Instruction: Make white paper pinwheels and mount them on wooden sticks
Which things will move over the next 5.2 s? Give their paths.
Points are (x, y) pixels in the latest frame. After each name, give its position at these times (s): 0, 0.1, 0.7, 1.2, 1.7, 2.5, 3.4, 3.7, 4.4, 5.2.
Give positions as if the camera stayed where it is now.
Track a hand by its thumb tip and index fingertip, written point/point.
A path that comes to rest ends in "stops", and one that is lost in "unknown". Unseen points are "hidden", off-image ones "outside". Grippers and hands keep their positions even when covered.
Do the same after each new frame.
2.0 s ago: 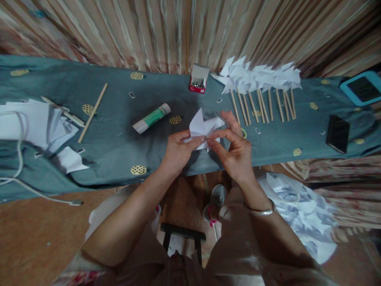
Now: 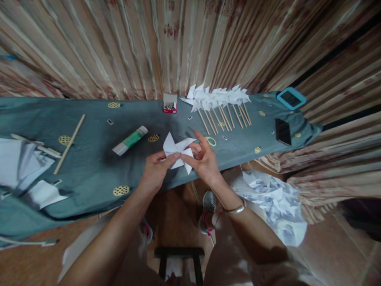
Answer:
white paper pinwheel: (179, 151) (179, 151) (179, 153) (174, 150) (171, 150) (172, 153) (174, 153) (175, 153) (180, 154) (178, 178)
wooden stick: (70, 144) (70, 144) (70, 144) (70, 144) (70, 144) (70, 144) (70, 144) (70, 140) (101, 133) (174, 188)
left hand: (182, 153)/(178, 153) (182, 153)/(178, 153) (182, 155)/(178, 154) (175, 152)/(176, 153) (171, 153)/(172, 154) (173, 157)/(171, 156) (127, 139)/(133, 141) (78, 141)/(74, 130) (100, 139)/(104, 134) (176, 187)/(178, 194)
right hand: (177, 156)/(192, 131) (177, 155)/(191, 131) (178, 154)/(191, 135) (174, 153)/(186, 135) (167, 154)/(182, 136) (170, 156)/(181, 137) (175, 154)/(185, 139) (176, 154)/(186, 139) (181, 157)/(190, 138) (182, 182)/(184, 160)

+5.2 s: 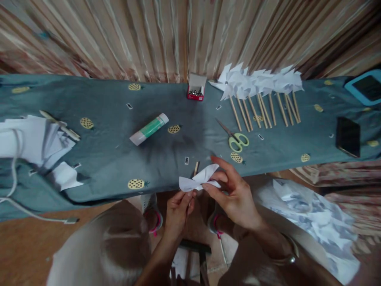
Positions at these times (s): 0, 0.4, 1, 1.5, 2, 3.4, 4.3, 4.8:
white paper pinwheel: (199, 180) (197, 170) (196, 169) (196, 170) (196, 168) (213, 189) (210, 184) (211, 183)
wooden stick: (192, 189) (192, 190) (192, 190) (193, 190) (193, 189) (202, 196) stops
left hand: (195, 190)/(196, 196) (194, 190)/(195, 190) (193, 191)/(194, 190) (193, 191)/(195, 191) (196, 191)/(197, 189) (204, 195)/(202, 206) (204, 196)/(206, 202) (204, 196)/(207, 201)
right hand: (204, 187)/(209, 160) (200, 173)/(208, 152) (200, 171)/(207, 150) (200, 171)/(206, 150) (200, 168)/(204, 152) (221, 189)/(224, 189) (220, 184)/(218, 182) (221, 182)/(218, 180)

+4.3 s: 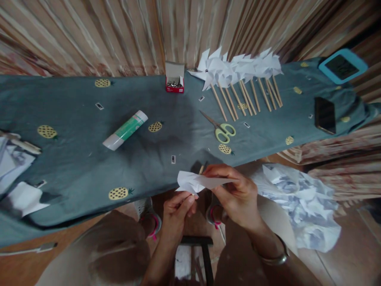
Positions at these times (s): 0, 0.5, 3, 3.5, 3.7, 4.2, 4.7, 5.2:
white paper pinwheel: (198, 182) (198, 181) (190, 163) (195, 167) (200, 173) (198, 179) (193, 180) (194, 180)
wooden stick: (194, 195) (194, 195) (191, 208) (197, 200) (204, 214) (201, 218) (191, 217) (194, 219)
left hand: (194, 195)/(198, 200) (194, 195)/(199, 199) (199, 199)/(193, 192) (203, 198)/(196, 188) (183, 209)/(172, 193) (187, 189)/(189, 187) (180, 181)/(182, 185) (186, 181)/(186, 184)
right hand: (209, 181)/(206, 179) (209, 179)/(206, 177) (181, 162)/(191, 157) (193, 175)/(195, 164) (198, 181)/(199, 169) (195, 190)/(197, 176) (192, 192)/(197, 181) (190, 197)/(197, 184)

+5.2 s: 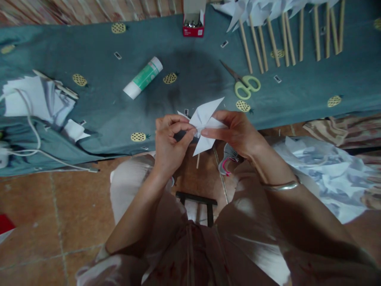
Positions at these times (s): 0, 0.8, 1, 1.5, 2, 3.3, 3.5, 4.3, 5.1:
white paper pinwheel: (202, 126) (203, 127) (202, 127) (202, 127) (203, 128) (204, 128) (204, 129) (206, 118) (212, 93)
wooden stick: (198, 156) (197, 156) (197, 156) (198, 157) (200, 156) (201, 155) (201, 155) (199, 145) (199, 132)
left hand: (195, 129)/(194, 131) (190, 128)/(191, 131) (189, 127)/(190, 131) (192, 128)/(192, 131) (191, 128)/(190, 133) (195, 127)/(196, 130) (195, 127)/(196, 130) (193, 134)/(180, 115) (205, 133)/(200, 134)
right hand: (197, 135)/(205, 129) (197, 133)/(206, 128) (197, 133)/(206, 129) (197, 134)/(208, 131) (197, 134)/(207, 130) (200, 136)/(205, 128) (199, 136)/(204, 128) (204, 123)/(210, 118) (231, 94)/(228, 102)

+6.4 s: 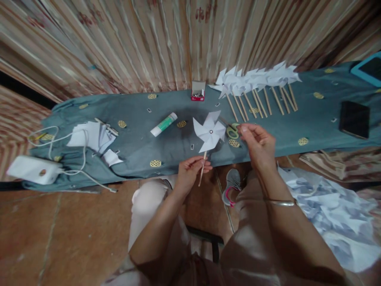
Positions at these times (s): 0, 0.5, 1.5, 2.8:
white paper pinwheel: (210, 132) (213, 131) (211, 126) (241, 98)
wooden stick: (204, 159) (206, 159) (207, 153) (231, 131)
left hand: (209, 159)/(207, 159) (212, 158)/(210, 158) (212, 154)/(209, 154) (224, 143)/(222, 144)
right hand: (240, 127)/(239, 128) (231, 128)/(229, 129) (222, 137)/(223, 142) (229, 123)/(228, 129)

